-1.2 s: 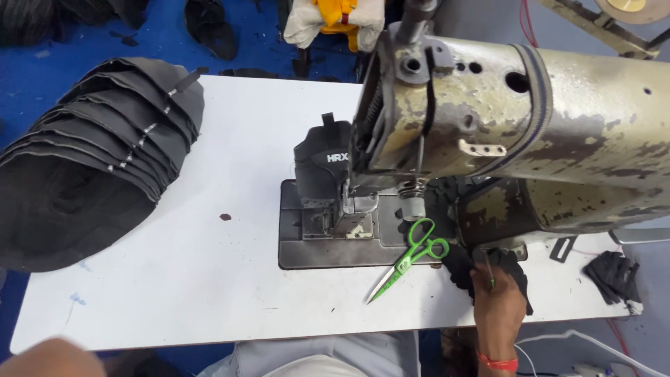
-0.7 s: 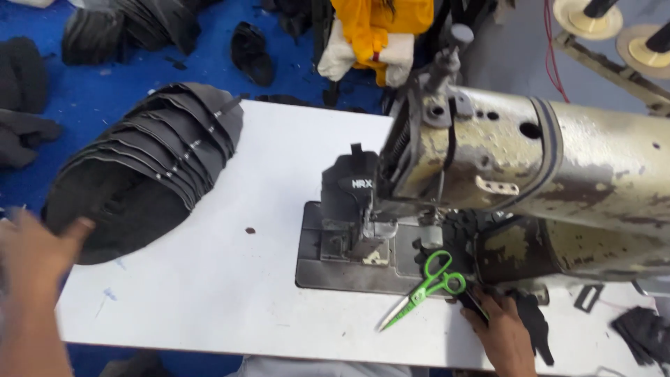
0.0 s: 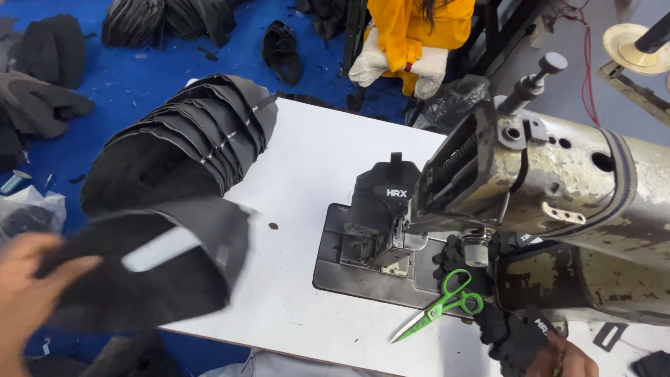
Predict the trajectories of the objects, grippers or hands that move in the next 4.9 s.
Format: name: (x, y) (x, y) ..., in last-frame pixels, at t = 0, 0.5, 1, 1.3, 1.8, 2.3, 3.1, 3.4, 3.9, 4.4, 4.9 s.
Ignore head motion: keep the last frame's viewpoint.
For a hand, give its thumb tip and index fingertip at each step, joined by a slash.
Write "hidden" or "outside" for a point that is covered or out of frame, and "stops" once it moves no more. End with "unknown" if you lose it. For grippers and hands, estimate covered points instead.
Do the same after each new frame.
black shoe upper with pull tab: (147, 262) (272, 260) (263, 273) (336, 334) (391, 330) (403, 318) (412, 331) (411, 331) (397, 325) (397, 326) (391, 310)
black HRX logo patch: (532, 331) (503, 333) (451, 337) (449, 341) (465, 355) (484, 372) (409, 343) (407, 341) (400, 321) (400, 321) (392, 303)
green-handled thread snips: (558, 361) (534, 365) (480, 348) (477, 347) (479, 357) outside outside (470, 376) (466, 301) (460, 299) (447, 286)
left hand: (96, 260)/(83, 252) (317, 299)/(298, 263) (281, 329)/(271, 315) outside/(303, 340) (387, 330)/(386, 307) (402, 315)/(397, 290) (402, 326)/(405, 307) (412, 324)/(407, 309) (403, 302)/(399, 295) (400, 302)/(397, 291) (393, 286)/(387, 278)
right hand: (551, 349)/(558, 339) (498, 342)/(493, 342) (455, 341)/(457, 327) (455, 342)/(454, 331) (461, 348)/(452, 348) (496, 372)/(498, 349) (428, 353)/(435, 351) (429, 350)/(437, 345) (434, 305)/(433, 282) (410, 318)/(437, 292) (405, 304)/(433, 273)

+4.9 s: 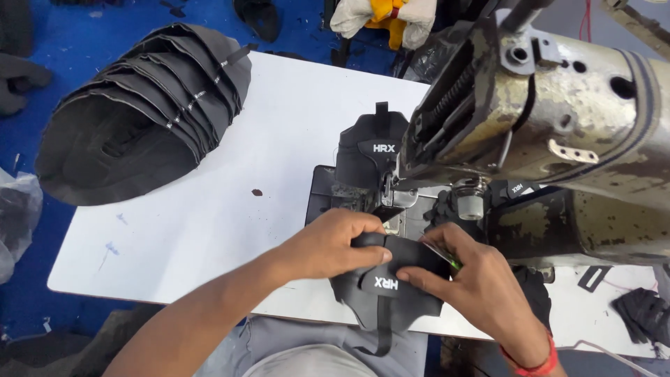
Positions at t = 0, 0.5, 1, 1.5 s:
black shoe upper with pull tab: (385, 283) (380, 237) (380, 229) (383, 222)
black HRX logo patch: (386, 276) (382, 225) (383, 216) (383, 208)
green-handled thread snips: (443, 256) (435, 202) (438, 196) hidden
left hand: (387, 259)/(381, 251) (381, 206)/(378, 208) (381, 199)/(380, 200) (374, 208)/(368, 200)
right hand: (400, 277)/(428, 243) (394, 226)/(422, 202) (392, 217)/(408, 192) (408, 207)/(404, 191)

